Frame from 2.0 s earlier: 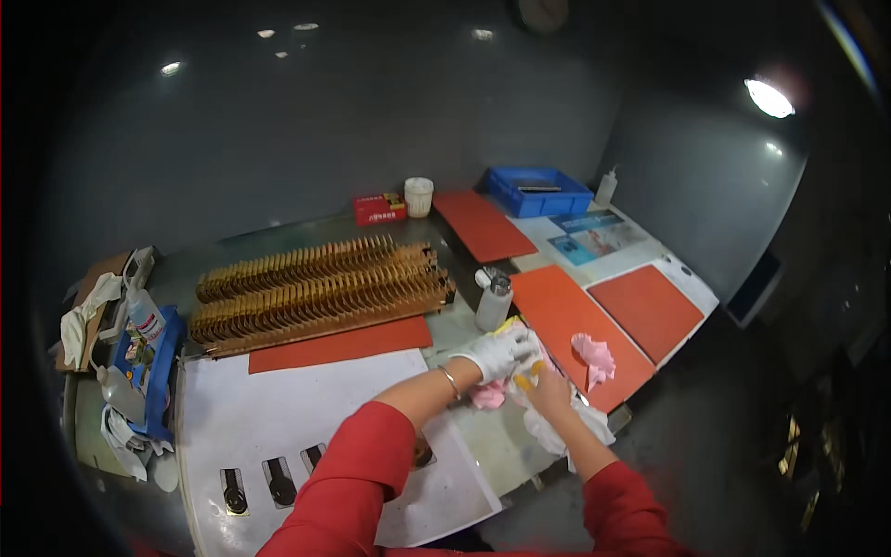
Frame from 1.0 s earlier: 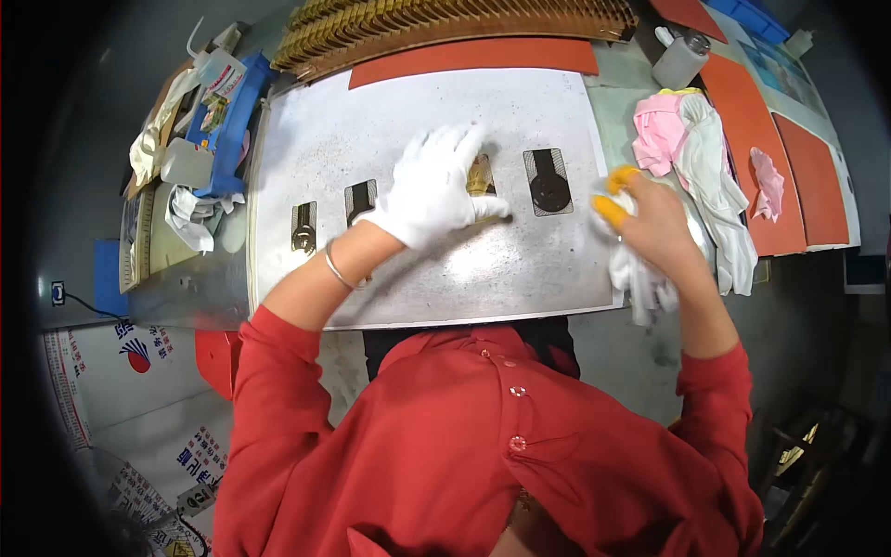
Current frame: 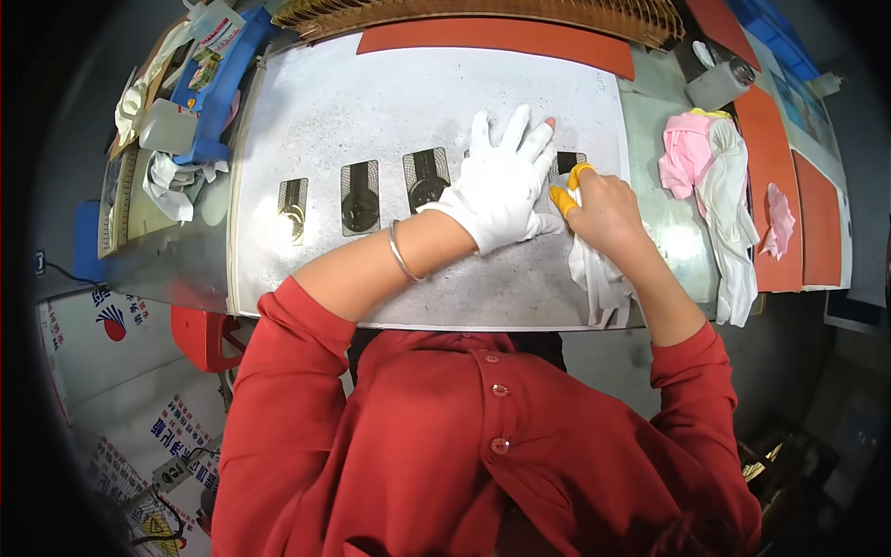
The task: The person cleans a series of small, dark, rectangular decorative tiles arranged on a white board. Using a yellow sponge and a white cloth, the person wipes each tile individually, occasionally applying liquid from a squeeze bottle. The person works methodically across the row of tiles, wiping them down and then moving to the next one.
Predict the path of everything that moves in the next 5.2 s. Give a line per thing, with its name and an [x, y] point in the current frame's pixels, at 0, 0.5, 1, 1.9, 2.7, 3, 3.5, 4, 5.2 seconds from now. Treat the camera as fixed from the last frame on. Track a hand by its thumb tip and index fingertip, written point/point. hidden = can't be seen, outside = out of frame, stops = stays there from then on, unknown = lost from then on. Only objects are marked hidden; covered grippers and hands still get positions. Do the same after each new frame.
round grey pad: [564, 196] [573, 264] [650, 250] [757, 230] [735, 249] [653, 236] [494, 152] [572, 205] [434, 213]
small white wiping cloth: [599, 281] [609, 320] [529, 234] [719, 289] [701, 313] [649, 309] [545, 234] [596, 278] [525, 273]
left hand: [552, 222]/[550, 145] [523, 227]/[523, 126] [476, 217]/[455, 142] [685, 171]/[698, 159] [726, 175]/[714, 159] [512, 190]/[516, 114] [482, 223]/[451, 141] [430, 239]/[405, 147] [422, 239]/[412, 147]
right hand: [561, 196]/[582, 190] [573, 251]/[588, 236] [490, 143]/[487, 144] [769, 229]/[756, 233] [750, 241]/[730, 233] [680, 215]/[658, 206] [495, 149]/[509, 137] [572, 197]/[587, 185] [437, 221]/[456, 215]

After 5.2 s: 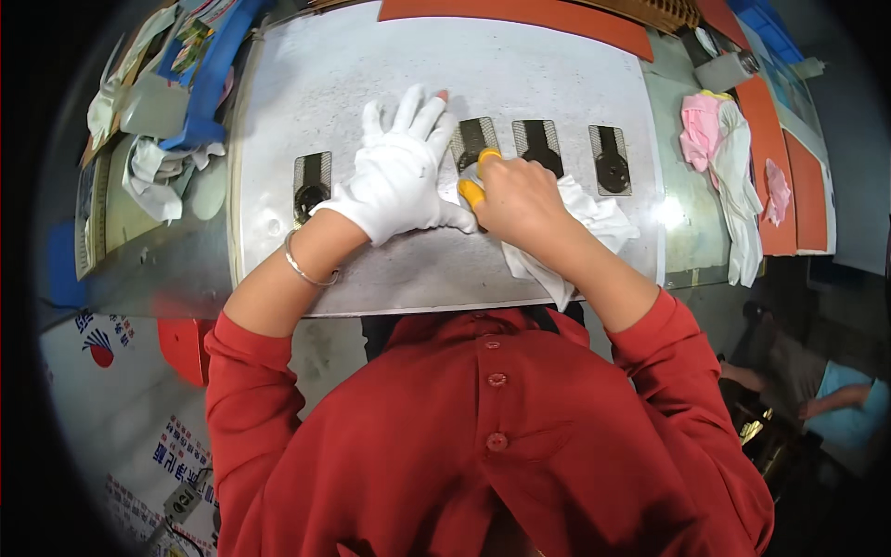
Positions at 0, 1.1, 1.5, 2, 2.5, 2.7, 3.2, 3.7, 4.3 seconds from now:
round grey pad: [472, 185] [405, 171] [418, 241] [323, 148] [450, 181] [512, 203] [651, 263] [661, 247] hidden
small white wiping cloth: [571, 242] [485, 240] [494, 292] [403, 202] [432, 221] [455, 249] [650, 323] [650, 297] [654, 297]
dark gold rectangular tile: [475, 146] [475, 146] [475, 146] [475, 146] [475, 146] [475, 146] [484, 164] [484, 171] hidden
left hand: [463, 213]/[450, 115] [397, 209]/[379, 126] [347, 219]/[333, 116] [323, 221]/[294, 143] [301, 252]/[300, 146] [294, 247]/[294, 140] [484, 200]/[481, 111] [489, 208]/[476, 128] [278, 17]/outside
right hand: [477, 194]/[495, 187] [404, 172]/[427, 165] [410, 234]/[434, 220] [318, 149]/[335, 138] [317, 233]/[321, 228] [329, 290]/[336, 277] [649, 252]/[646, 249] [662, 235]/[657, 230] [692, 237]/[691, 230]

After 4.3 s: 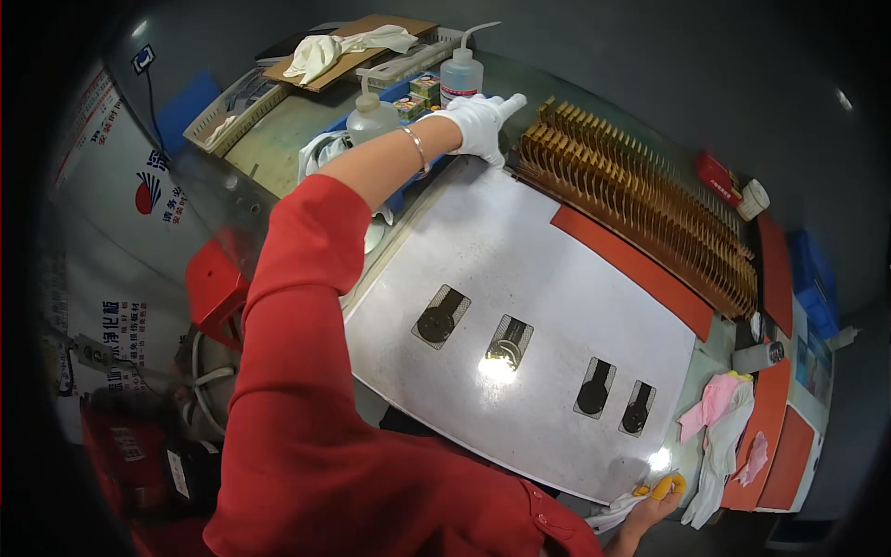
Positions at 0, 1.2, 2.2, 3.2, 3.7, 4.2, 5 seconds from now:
small white wiping cloth: [615, 512] [618, 513] [637, 509] stops
left hand: [497, 164]/[521, 100] [426, 335]/[465, 281] [756, 255]/[767, 212] [572, 418]/[612, 353] [578, 417]/[608, 362] [745, 221]/[764, 186] [737, 306]/[753, 271]

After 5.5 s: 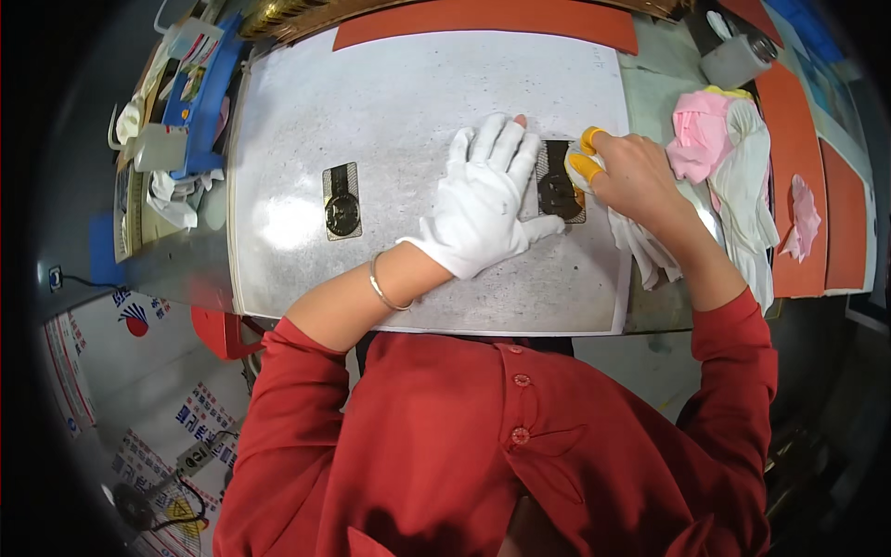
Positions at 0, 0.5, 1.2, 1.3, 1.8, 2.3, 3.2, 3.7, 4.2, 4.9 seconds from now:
round grey pad: [579, 167] [586, 210] [652, 249] [651, 243] [667, 237] [675, 254] [666, 262] [677, 249] stops
small white wiping cloth: [643, 246] [631, 291] [654, 331] [655, 328] [659, 325] [651, 322] [645, 317] [650, 314] stops
dark gold rectangular tile: [341, 201] [341, 201] [341, 202] [343, 200] [343, 207] outside hidden hidden hidden hidden
left hand: [553, 225]/[530, 136] [553, 219]/[532, 142] [359, 246]/[335, 151] [342, 244]/[321, 154] [351, 239]/[334, 157] [422, 28]/outside outside [545, 207]/[559, 127] [550, 221]/[562, 135] [545, 225]/[572, 133]
right hand: [589, 164]/[596, 155] [589, 211]/[597, 196] [670, 238]/[646, 248] [672, 233]/[648, 243] [685, 227]/[666, 238] [677, 244]/[672, 239] [670, 256]/[669, 248] [686, 241]/[683, 229] stops

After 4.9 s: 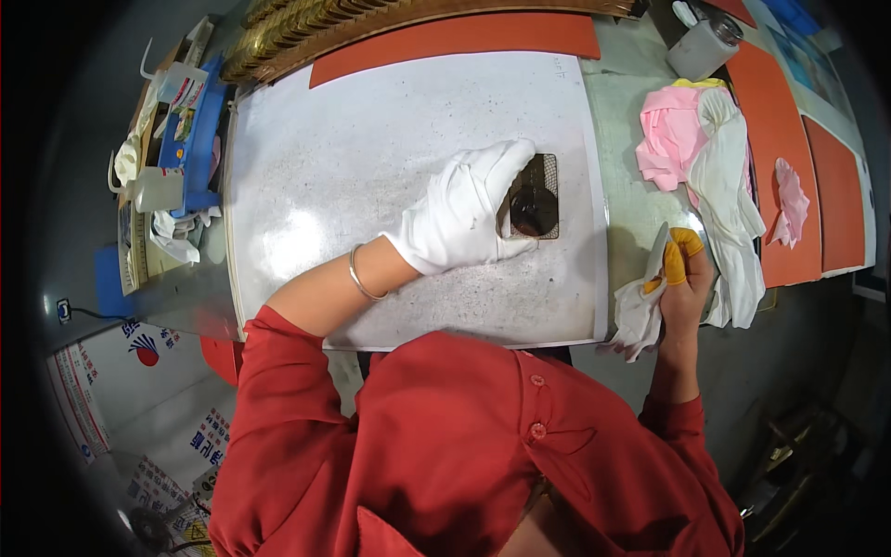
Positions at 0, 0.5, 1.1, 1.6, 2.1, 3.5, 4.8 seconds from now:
round grey pad: [656, 253] [614, 210] [691, 185] [733, 172] [695, 220] [530, 238] [656, 279]
small white wiping cloth: [636, 316] [615, 301] [627, 369] [711, 268] [712, 295] [578, 313] [636, 337]
dark gold rectangular tile: [532, 198] [528, 198] [528, 198] [528, 198] [528, 198] [528, 198] [554, 32]
left hand: [521, 240]/[535, 148] [516, 239]/[502, 184] [614, 331]/[651, 330] [719, 142]/[745, 123] [722, 137]/[741, 138] [512, 256]/[505, 157] [547, 74]/outside
right hand: [664, 247]/[662, 232] [616, 198]/[601, 188] [597, 297]/[587, 267] [729, 193]/[728, 177] [706, 212]/[712, 207] [543, 245]/[550, 243] [660, 273]/[657, 267]

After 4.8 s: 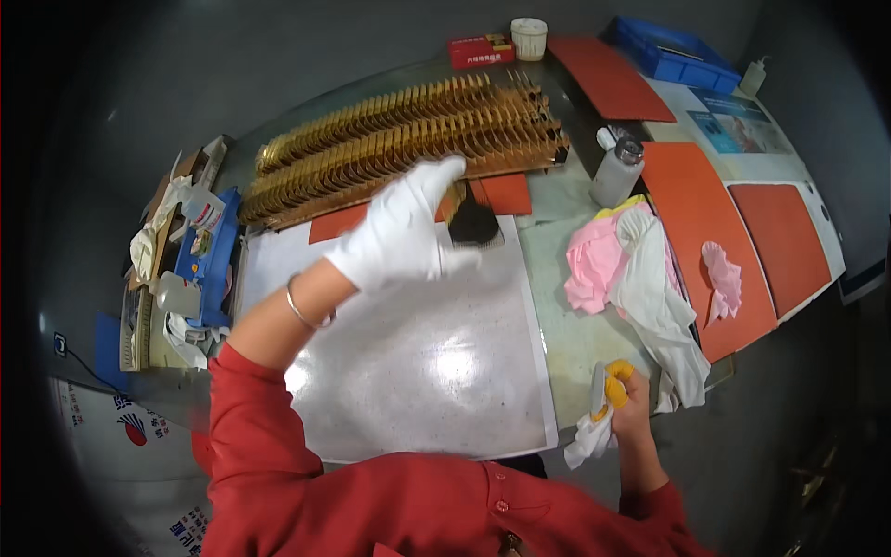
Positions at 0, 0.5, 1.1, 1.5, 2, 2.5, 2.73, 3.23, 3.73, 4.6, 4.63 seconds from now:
round grey pad: [599, 387] [601, 395] [598, 394] [599, 393] [599, 395] [597, 389] [603, 383] [606, 373] [619, 368] [644, 345] [643, 344]
small white wiping cloth: [589, 439] [595, 440] [592, 438] [592, 438] [592, 439] [589, 438] [594, 438] [597, 431] [608, 428] [636, 405] [636, 404]
dark gold rectangular tile: hidden hidden hidden hidden hidden [445, 93] [416, 328] [456, 348] stops
dark gold rectangular tile: hidden hidden hidden hidden hidden hidden hidden [418, 373] [401, 353] stops
dark gold rectangular tile: hidden hidden hidden hidden hidden hidden hidden hidden [354, 376] [335, 368] [335, 368]
left hand: [470, 248]/[459, 156] [499, 106]/[500, 61] [444, 117]/[445, 70] [472, 114]/[470, 65] [490, 112]/[480, 72] [446, 128]/[443, 66] [418, 351]/[428, 286] [405, 377]/[413, 315] [353, 379]/[365, 317] [325, 397]/[316, 346] [322, 395]/[315, 347]
right hand: [601, 381]/[598, 377] [611, 390]/[604, 389] [609, 386]/[603, 384] [607, 384]/[603, 387] [604, 391]/[600, 387] [603, 382]/[601, 375] [611, 374]/[605, 369] [616, 362]/[608, 358] [630, 356]/[621, 351] [654, 338]/[648, 326] [653, 338]/[647, 326]

